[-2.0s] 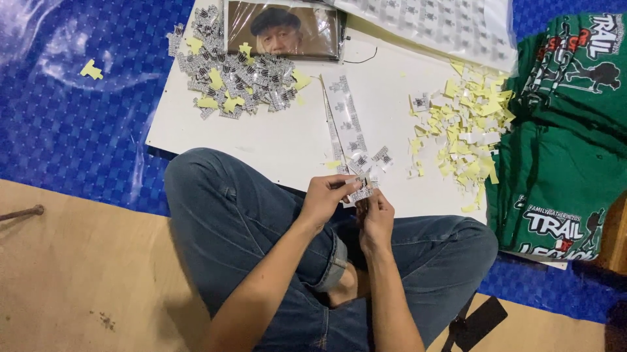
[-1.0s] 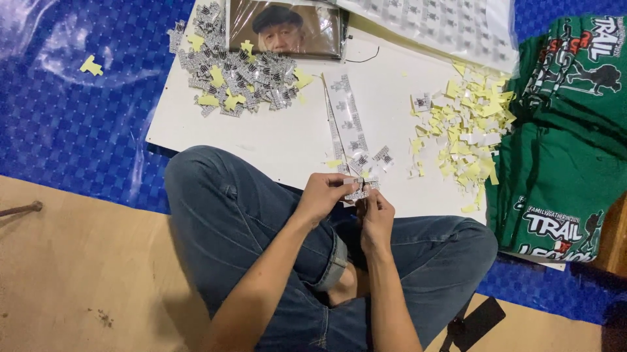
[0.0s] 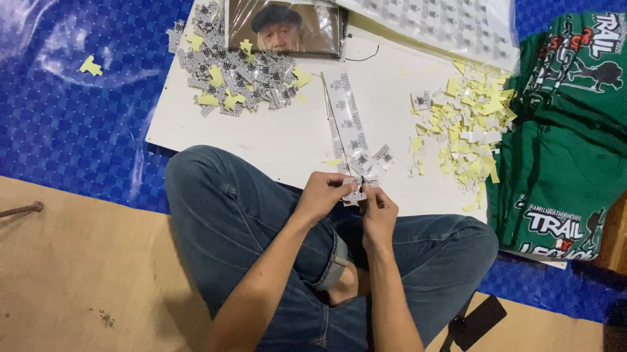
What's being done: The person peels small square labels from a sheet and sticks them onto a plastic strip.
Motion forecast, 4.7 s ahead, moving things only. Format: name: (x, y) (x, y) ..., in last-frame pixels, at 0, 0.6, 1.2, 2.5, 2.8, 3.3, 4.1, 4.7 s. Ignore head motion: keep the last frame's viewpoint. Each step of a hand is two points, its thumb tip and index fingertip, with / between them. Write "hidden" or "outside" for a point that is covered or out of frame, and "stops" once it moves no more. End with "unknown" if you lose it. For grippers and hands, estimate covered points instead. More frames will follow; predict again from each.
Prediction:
small printed label: (354, 190) (351, 187) (347, 177) (347, 170) (346, 170) (346, 170) (348, 173) (350, 174)
left hand: (350, 188)/(352, 180) (354, 182)/(357, 176) (351, 173)/(351, 170) (348, 174)/(347, 166) (348, 174)/(347, 165) (349, 175)/(349, 167) (351, 178)/(351, 170) (352, 179)/(352, 171)
right hand: (366, 182)/(361, 198) (381, 184)/(365, 187) (366, 184)/(355, 190) stops

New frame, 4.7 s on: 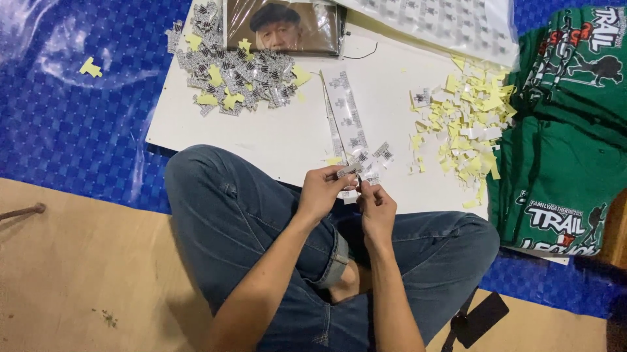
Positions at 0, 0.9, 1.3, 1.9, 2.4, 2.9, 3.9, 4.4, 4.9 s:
small printed label: (350, 173) (351, 173) (350, 173) (350, 173) (356, 180) (358, 184) stops

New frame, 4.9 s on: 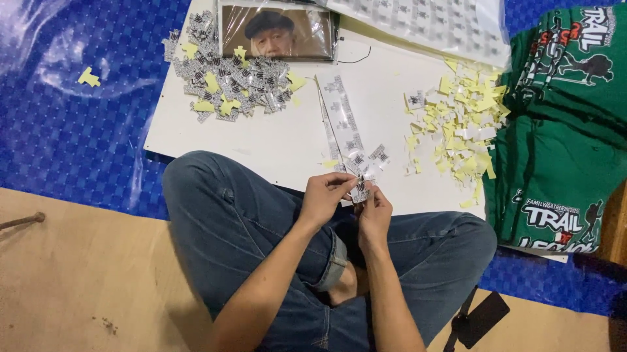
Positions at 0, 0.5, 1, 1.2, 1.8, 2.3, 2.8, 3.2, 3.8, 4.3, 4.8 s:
small printed label: (359, 190) (360, 191) (359, 191) (359, 191) (358, 191) (356, 187) (353, 186) (352, 190) (352, 190) (347, 182) (343, 180)

